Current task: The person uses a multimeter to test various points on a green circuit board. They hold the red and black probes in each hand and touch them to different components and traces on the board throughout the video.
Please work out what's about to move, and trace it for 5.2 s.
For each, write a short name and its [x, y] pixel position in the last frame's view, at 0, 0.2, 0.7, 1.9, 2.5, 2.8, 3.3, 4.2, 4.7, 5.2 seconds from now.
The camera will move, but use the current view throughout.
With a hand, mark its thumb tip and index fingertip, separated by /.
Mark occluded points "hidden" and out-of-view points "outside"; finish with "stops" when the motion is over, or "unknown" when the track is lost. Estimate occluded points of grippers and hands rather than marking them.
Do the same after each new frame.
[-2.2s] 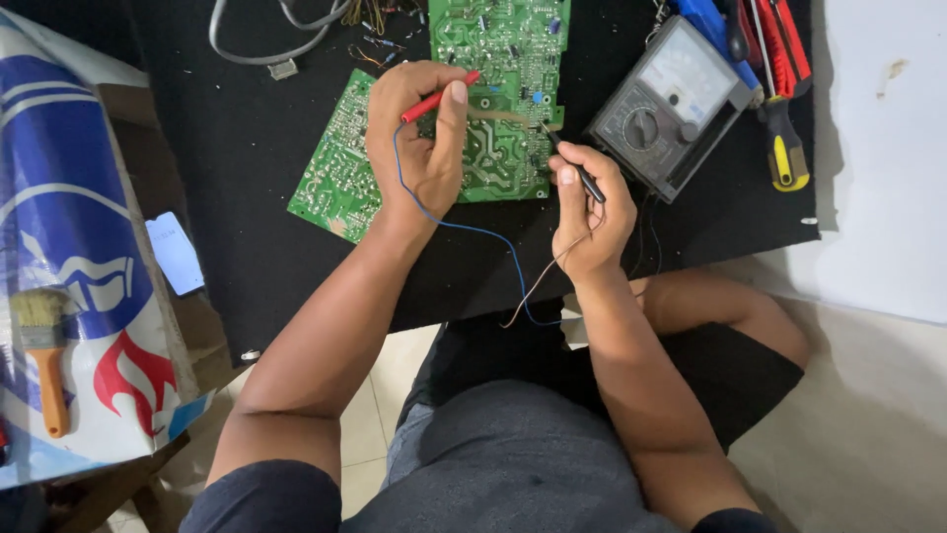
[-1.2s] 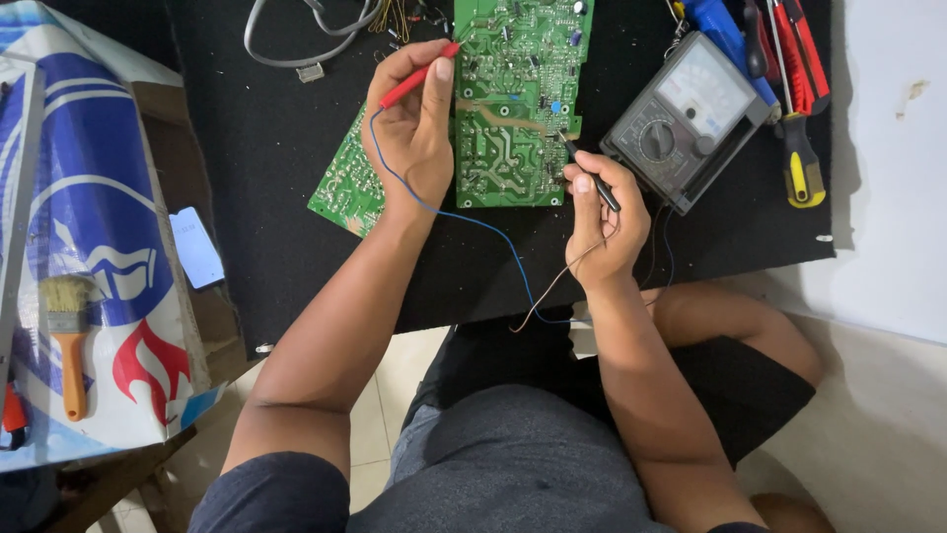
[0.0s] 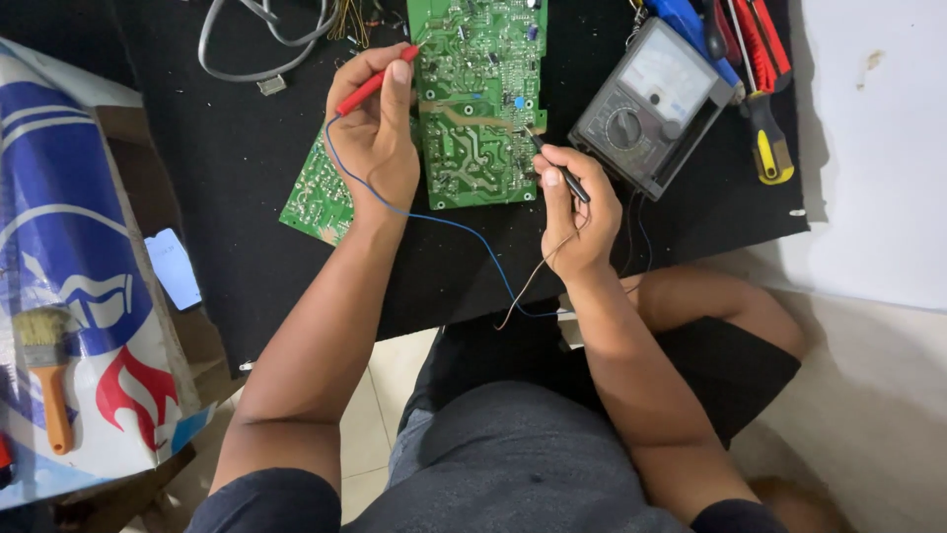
black multimeter probe: [559, 167] [558, 167] [571, 173] [558, 182] [556, 182] [551, 184] stops
left hand: [396, 70]/[399, 55] [396, 71]/[398, 55] [396, 75]/[398, 57] [395, 72]/[400, 60] [396, 74]/[400, 58] [397, 74]/[400, 57] [397, 74]/[398, 59] [395, 75]/[397, 56] [383, 71]/[385, 61] [376, 74]/[379, 69]

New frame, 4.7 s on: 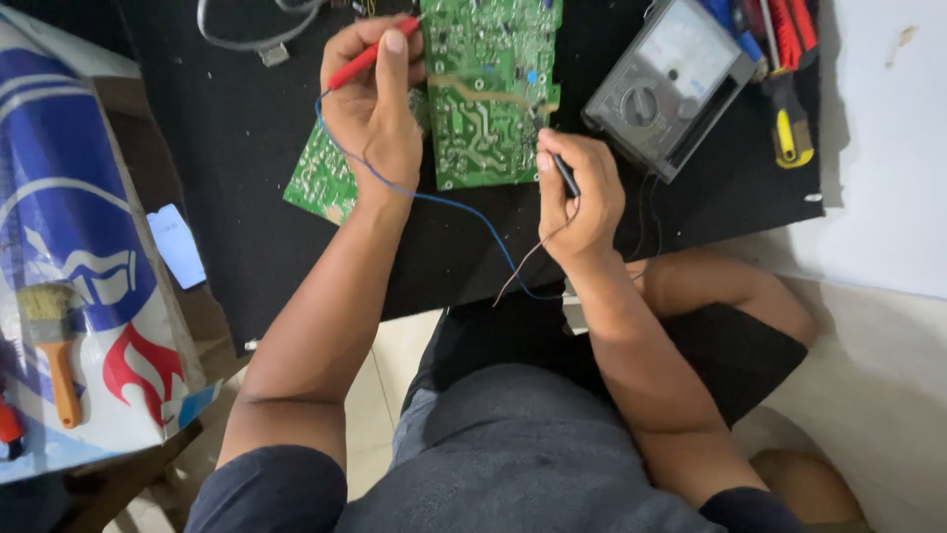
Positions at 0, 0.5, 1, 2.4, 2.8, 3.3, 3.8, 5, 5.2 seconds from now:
left hand: [389, 44]/[392, 34] [382, 47]/[385, 42] [381, 43]/[381, 45] [389, 41]/[390, 41] [394, 41]/[396, 42] [386, 48]/[385, 45] stops

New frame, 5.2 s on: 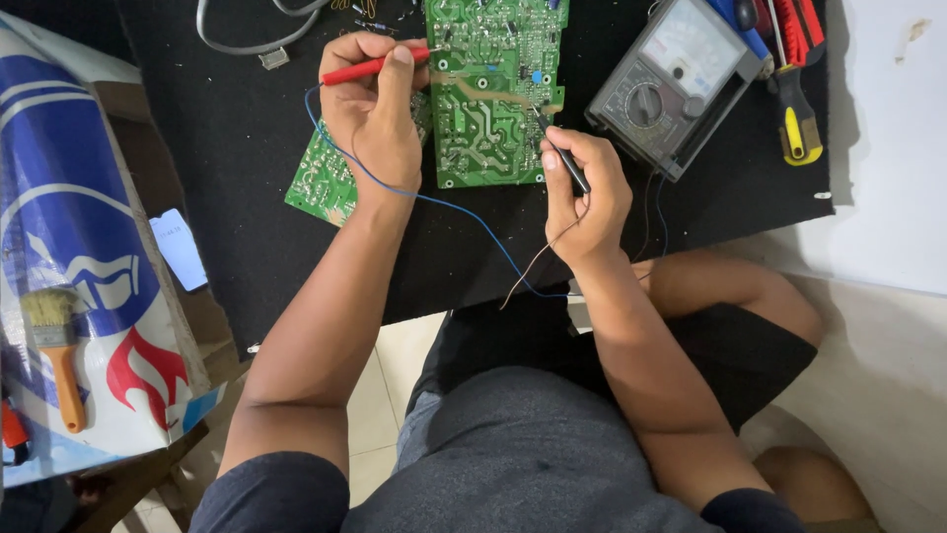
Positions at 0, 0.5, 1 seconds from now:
black multimeter probe: [565, 157] [589, 176] [575, 173]
right hand: [554, 155]/[551, 135] [572, 165]/[580, 158] [562, 166]/[563, 150]

